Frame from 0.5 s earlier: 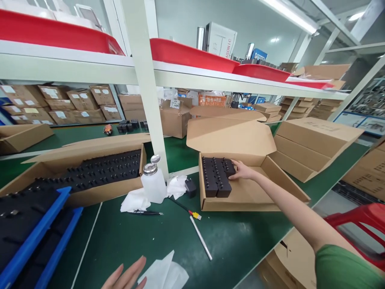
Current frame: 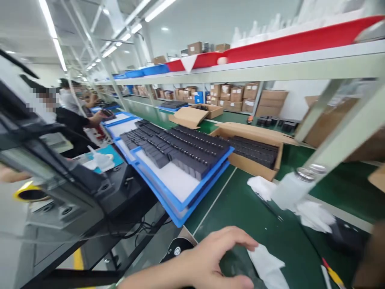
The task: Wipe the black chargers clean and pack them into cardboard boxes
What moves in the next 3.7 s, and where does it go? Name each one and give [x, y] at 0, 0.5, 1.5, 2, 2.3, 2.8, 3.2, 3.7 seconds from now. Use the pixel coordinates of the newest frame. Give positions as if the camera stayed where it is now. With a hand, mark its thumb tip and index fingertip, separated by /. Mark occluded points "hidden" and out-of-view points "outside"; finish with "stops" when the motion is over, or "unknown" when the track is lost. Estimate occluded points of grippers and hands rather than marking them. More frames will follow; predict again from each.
bunch of three black chargers: hidden [143, 151] [145, 148] [151, 150] [159, 169] [189, 246] [227, 239] [226, 239]
bunch of three black chargers: hidden [157, 158] [154, 153] [158, 157] [236, 199] [271, 255] [254, 276] [262, 269]
left hand: outside/[258, 243] [141, 151]/[140, 139] [153, 153]/[155, 145] [154, 153]/[155, 145] unknown

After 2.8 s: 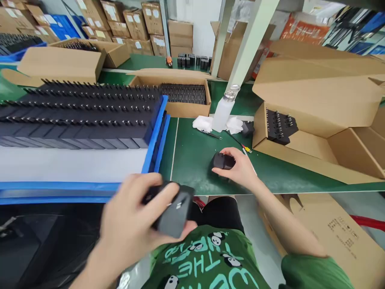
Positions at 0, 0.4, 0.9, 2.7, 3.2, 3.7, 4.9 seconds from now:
white cleaning wipe: [222, 168] [222, 168] [222, 168] [188, 197] [227, 175] [256, 173] hidden
bunch of three black chargers: [168, 207] [195, 175] [195, 176] [191, 172] [191, 171] [193, 170] [194, 168]
bunch of three black chargers: [223, 162] [219, 180] [222, 174] stops
left hand: [188, 208]/[182, 185] [200, 196]/[199, 159] [203, 185]/[202, 163] [175, 192]/[167, 161] [182, 182]/[175, 154] [182, 181]/[176, 154] [184, 186]/[182, 160]
right hand: [213, 168]/[220, 156] [214, 195]/[214, 169] [218, 187]/[220, 156] [197, 197]/[180, 186] [224, 195]/[214, 172] [252, 192]/[248, 167] unknown

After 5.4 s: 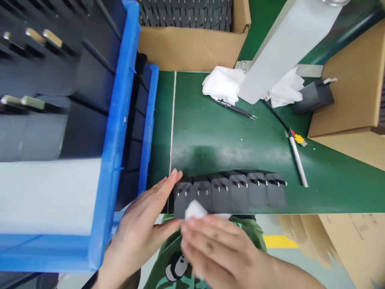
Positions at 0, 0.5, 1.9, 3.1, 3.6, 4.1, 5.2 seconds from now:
white cleaning wipe: [196, 212] [205, 147] [258, 177] hidden outside outside outside
bunch of three black chargers: [202, 197] [193, 209] [208, 193] [210, 195] [198, 236] [196, 237] hidden
bunch of three black chargers: [257, 191] [257, 191] [245, 186] [263, 195] [263, 195] [263, 195] hidden
left hand: [185, 209]/[176, 171] outside/[269, 265] [250, 225]/[270, 203] [222, 203]/[216, 173] [141, 240]/[204, 181] [153, 193]/[206, 204] [288, 237]/[278, 180]
right hand: [199, 260]/[183, 245] [245, 157]/[211, 148] [313, 181]/[288, 166] unknown

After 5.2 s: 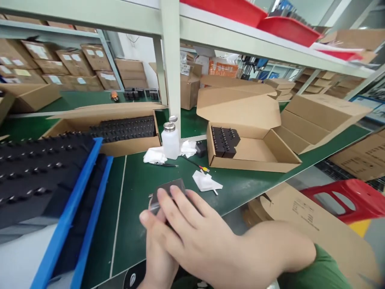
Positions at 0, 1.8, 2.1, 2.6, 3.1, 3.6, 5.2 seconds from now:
white cleaning wipe: [206, 182] [204, 172] [169, 177] [185, 191] [189, 187] stops
bunch of three black chargers: [167, 197] [240, 149] stops
bunch of three black chargers: hidden [159, 204] [148, 219] [141, 225] [166, 203] [178, 212] [244, 138]
left hand: [165, 212]/[171, 192] [163, 194]/[157, 186] [132, 193]/[155, 196] [122, 198]/[150, 201] [117, 213]/[151, 187] [149, 226]/[162, 186] unknown
right hand: [161, 236]/[138, 210] [210, 177]/[202, 166] [180, 187]/[161, 176] [194, 192]/[177, 185] [174, 219]/[166, 184] [178, 242]/[181, 184] [243, 138]/[241, 133]

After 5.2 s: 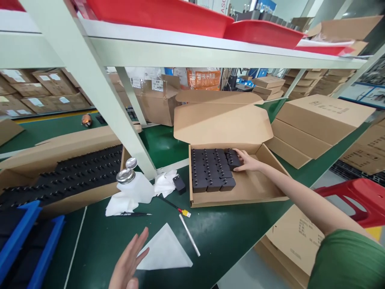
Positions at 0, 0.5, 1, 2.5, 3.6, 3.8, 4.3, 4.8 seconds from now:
white cleaning wipe: [164, 250] [164, 250] [164, 250] hidden [169, 256] [170, 264] [147, 179] [126, 169]

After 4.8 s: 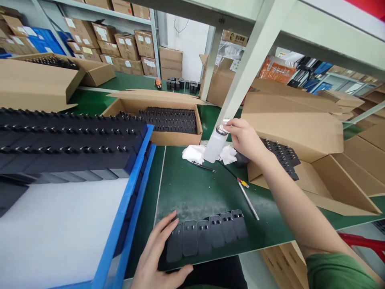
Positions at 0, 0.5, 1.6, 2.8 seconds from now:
left hand: [185, 251]/[178, 219] [185, 253]/[178, 220] [185, 256]/[179, 223] [189, 261]/[179, 222]

